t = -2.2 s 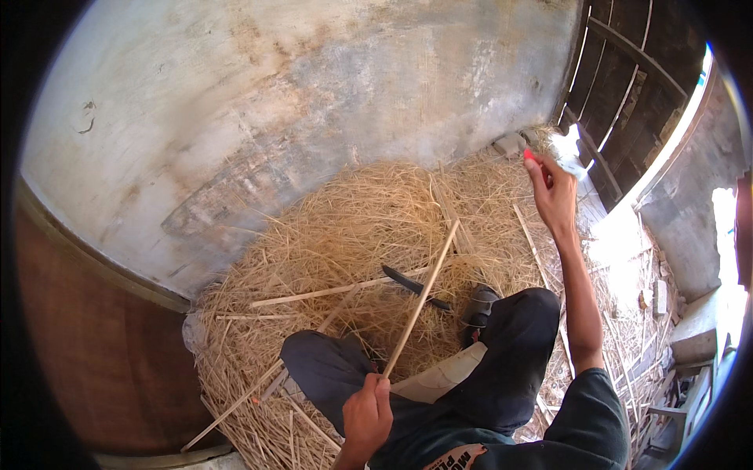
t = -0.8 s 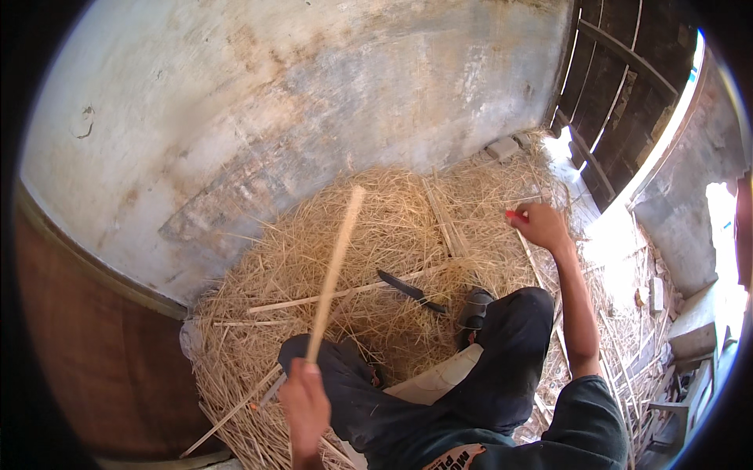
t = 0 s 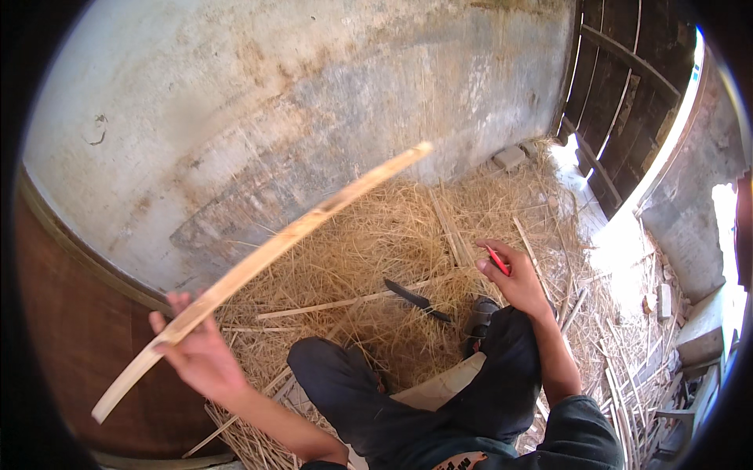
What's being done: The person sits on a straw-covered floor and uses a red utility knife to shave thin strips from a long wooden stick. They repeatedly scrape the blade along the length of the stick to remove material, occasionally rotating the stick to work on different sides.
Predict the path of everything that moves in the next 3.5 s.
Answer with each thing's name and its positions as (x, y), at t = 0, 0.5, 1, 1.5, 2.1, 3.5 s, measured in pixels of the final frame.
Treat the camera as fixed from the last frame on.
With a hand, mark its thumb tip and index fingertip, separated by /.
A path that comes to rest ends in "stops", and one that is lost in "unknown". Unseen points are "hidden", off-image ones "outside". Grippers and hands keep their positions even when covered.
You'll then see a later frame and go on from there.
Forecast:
long bamboo stick: (253, 264) (355, 294) (295, 300) (267, 226) (284, 205) (351, 182)
red utility knife: (498, 261) (503, 247) (480, 287) (451, 314) (413, 345) (413, 345)
large black knife: (416, 300) (416, 300) (416, 300) (416, 300) (404, 298) (442, 238)
left hand: (153, 354)/(155, 318) (259, 333)/(274, 318) (202, 323)/(221, 305) (260, 224)/(288, 211) (270, 160)/(287, 137) (302, 53)/(319, 50)
right hand: (478, 264)/(479, 245) (486, 252)/(495, 223) (469, 296)/(473, 283) (416, 349)/(414, 342) (429, 326)/(437, 310) (471, 270)/(465, 272)

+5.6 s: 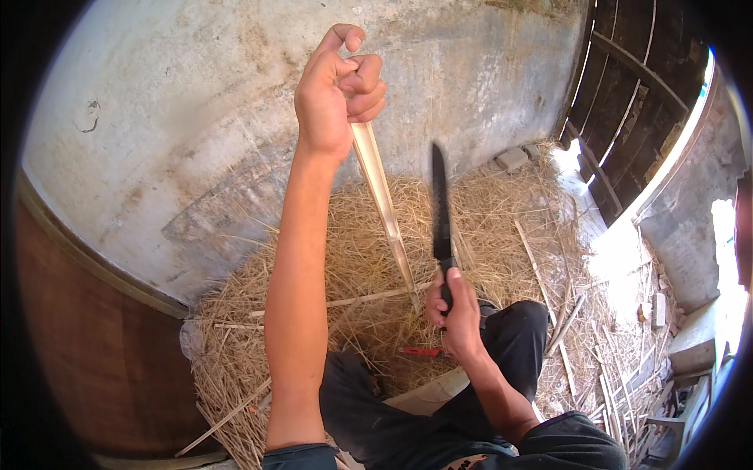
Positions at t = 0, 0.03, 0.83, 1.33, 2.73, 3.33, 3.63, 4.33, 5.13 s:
long bamboo stick: (379, 188) (378, 188) (382, 189) (384, 187) (397, 191) (393, 190) (389, 193) (382, 192) (382, 193)
large black knife: (441, 229) (453, 225) (455, 228) (485, 220) (539, 238) (421, 252) (523, 222) (422, 264) (418, 284)
left hand: (351, 63)/(354, 51) (350, 62)/(353, 51) (362, 61)/(362, 53) (363, 65)/(364, 58) (391, 62)/(388, 60) (380, 63)/(375, 64) (375, 67)/(368, 67) (361, 71)/(356, 70) (362, 75)/(357, 72)
right hand: (460, 271)/(440, 285) (469, 269)/(447, 284) (472, 269)/(451, 288) (487, 270)/(461, 284) (483, 287)/(462, 289) (446, 282)/(435, 301) (507, 271)/(477, 285) (429, 289)/(436, 289) (422, 295)/(425, 302)

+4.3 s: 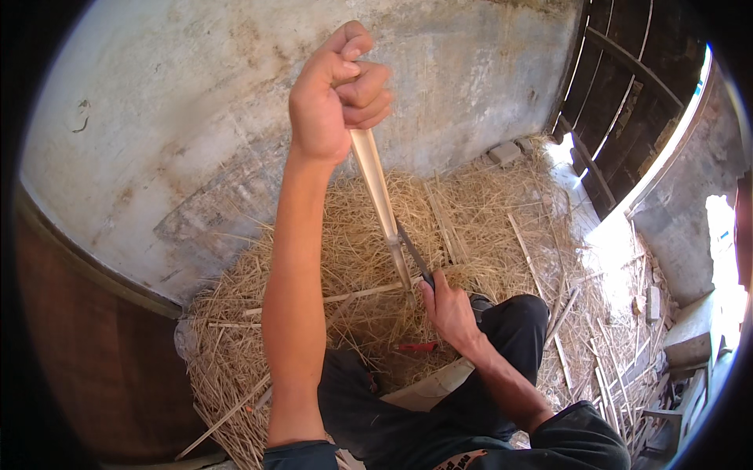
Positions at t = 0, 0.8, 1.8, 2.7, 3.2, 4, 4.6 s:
large black knife: (416, 258) (413, 279) (484, 221) (416, 253) (407, 262) (432, 258) (438, 228)
left hand: (355, 63)/(350, 62) (356, 67)/(351, 63) (338, 66)/(335, 63) (352, 65)/(347, 64) (354, 64)/(353, 61) (375, 63)/(374, 57) (374, 61)/(372, 59)
right hand: (424, 284)/(432, 283) (417, 290)/(420, 297) (479, 268)/(456, 290) (428, 279)/(430, 290) (422, 286)/(418, 300) (448, 286)/(435, 303) (452, 263)/(449, 279)

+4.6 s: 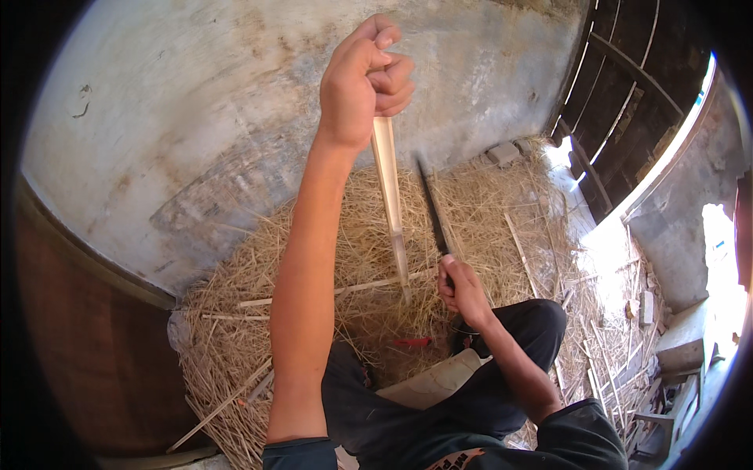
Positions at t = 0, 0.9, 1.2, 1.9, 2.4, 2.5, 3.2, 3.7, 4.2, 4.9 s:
long bamboo stick: (387, 179) (371, 184) (379, 181) (365, 184) (380, 186) (377, 187) (373, 188) (371, 187) (377, 190) (352, 191)
large black knife: (435, 223) (414, 257) (405, 250) (400, 244) (409, 289) (417, 308) (425, 261) (404, 273) (413, 280) (434, 261)
left hand: (382, 53)/(380, 50) (348, 57)/(342, 54) (359, 55)/(353, 52) (335, 58)/(332, 55) (350, 57)/(347, 54) (347, 55)/(344, 52) (334, 60)/(334, 55) (333, 62)/(332, 59) (341, 57)/(340, 55) (314, 60)/(316, 51)
right hand: (449, 259)/(445, 274) (424, 278)/(433, 283) (413, 272)/(409, 289) (405, 270)/(400, 284) (407, 298)/(409, 307) (413, 312)/(416, 327) (424, 297)/(413, 315) (416, 302)/(411, 314) (411, 300)/(406, 315) (433, 296)/(419, 313)

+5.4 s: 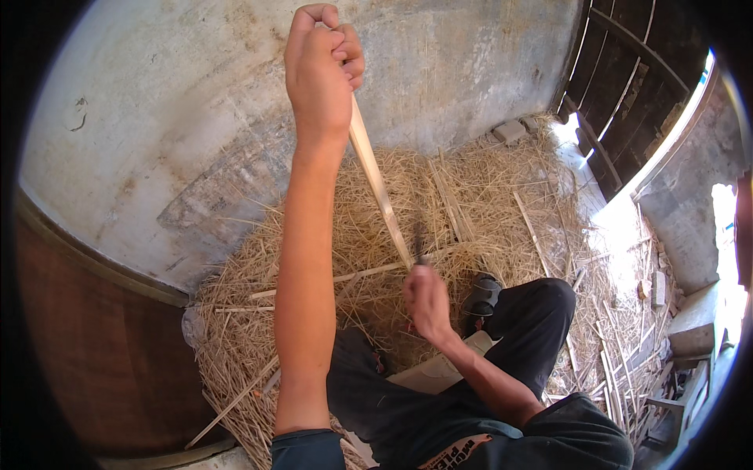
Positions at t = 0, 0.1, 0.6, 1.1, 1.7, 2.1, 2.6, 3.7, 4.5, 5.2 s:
long bamboo stick: (372, 170) (367, 176) (369, 171) (368, 176) (374, 180) (375, 178) (386, 180) (374, 188) (368, 184) (349, 183)
large black knife: (419, 244) (407, 236) (403, 226) (401, 233) (411, 230) (412, 238) (424, 246) (529, 209) (405, 246) (398, 246)
left hand: (329, 42)/(331, 27) (329, 42)/(331, 28) (328, 44)/(333, 33) (329, 41)/(335, 30) (330, 29)/(333, 31) (332, 24)/(337, 32) (334, 22)/(347, 29) (308, 23)/(326, 41) (300, 19)/(325, 39) (271, 29)/(302, 49)
right hand: (422, 265)/(411, 282) (418, 268)/(410, 286) (424, 260)/(412, 284) (419, 271)/(411, 291) (433, 264)/(426, 290) (422, 274)/(418, 293) (446, 265)/(431, 283) (483, 265)/(456, 282) (422, 277)/(417, 297) (413, 279)/(410, 300)

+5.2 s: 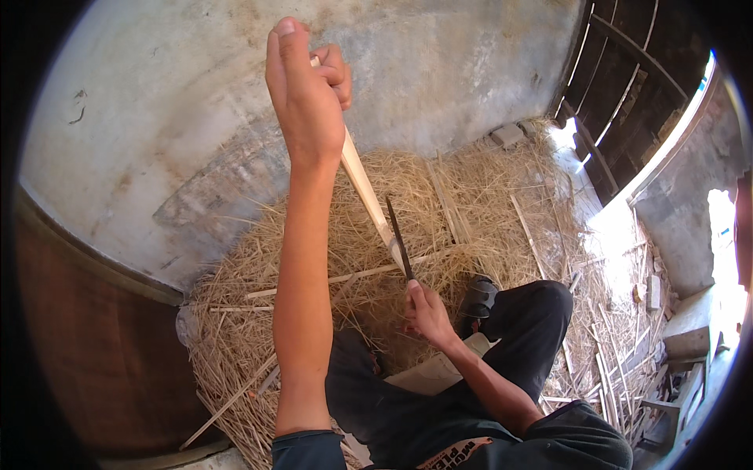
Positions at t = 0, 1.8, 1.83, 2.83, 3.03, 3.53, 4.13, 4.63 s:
long bamboo stick: (360, 180) (372, 188) (372, 189) (375, 193) (377, 192) (370, 188) (354, 194) (359, 190)
large black knife: (400, 247) (398, 243) (399, 241) (393, 231) (393, 227) (398, 255) (397, 258) (389, 246)
left hand: (288, 20)/(317, 43) (300, 19)/(325, 49) (297, 20)/(322, 49) (307, 24)/(332, 52) (306, 22)/(334, 52) (293, 26)/(323, 55) (276, 35)/(299, 64) (283, 28)/(309, 61)
right hand: (414, 280)/(411, 301) (411, 282)/(410, 302) (413, 281)/(411, 302) (403, 270)/(402, 287) (402, 273)/(399, 278) (402, 275)/(400, 282) (408, 287)/(403, 299) (394, 279)/(395, 277)

